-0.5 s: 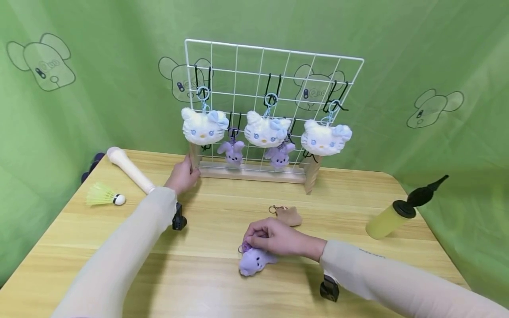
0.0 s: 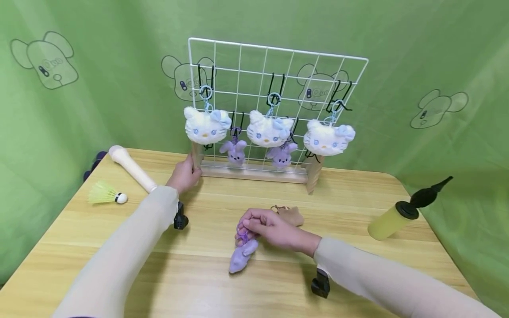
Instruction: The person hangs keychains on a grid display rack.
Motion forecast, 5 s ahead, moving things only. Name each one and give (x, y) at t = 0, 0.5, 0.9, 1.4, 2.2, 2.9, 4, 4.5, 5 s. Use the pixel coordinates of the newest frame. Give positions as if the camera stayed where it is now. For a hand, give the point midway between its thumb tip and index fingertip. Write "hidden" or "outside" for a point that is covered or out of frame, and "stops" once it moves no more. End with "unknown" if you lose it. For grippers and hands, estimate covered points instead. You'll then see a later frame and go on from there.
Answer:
purple plush bunny keychain: (242, 255) (235, 213) (237, 197) (229, 181) (209, 171) (208, 170) (210, 166) stops
right hand: (254, 225) (252, 189) (250, 170) (241, 157) (223, 148) (222, 146) (229, 150) (256, 175) (292, 203)

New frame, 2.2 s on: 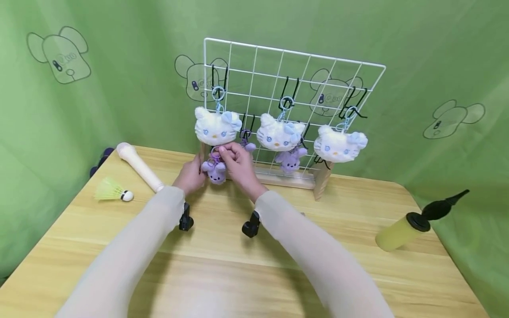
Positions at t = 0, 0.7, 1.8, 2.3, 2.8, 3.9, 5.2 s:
brown cat-shaped keychain: (302, 224) (302, 224) (302, 224) (302, 224) (302, 224) (302, 224) (323, 221)
right hand: (232, 150) (231, 148) (238, 152) (264, 178) (299, 209) (305, 216) (322, 203)

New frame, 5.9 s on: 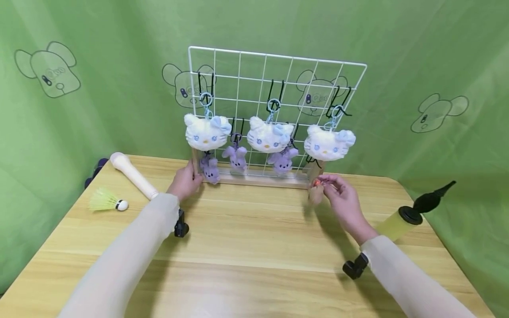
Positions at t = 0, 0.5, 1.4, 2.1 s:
brown cat-shaped keychain: (316, 195) (317, 183) (306, 178) (305, 177)
right hand: (332, 182) (337, 171) (330, 166) (328, 175)

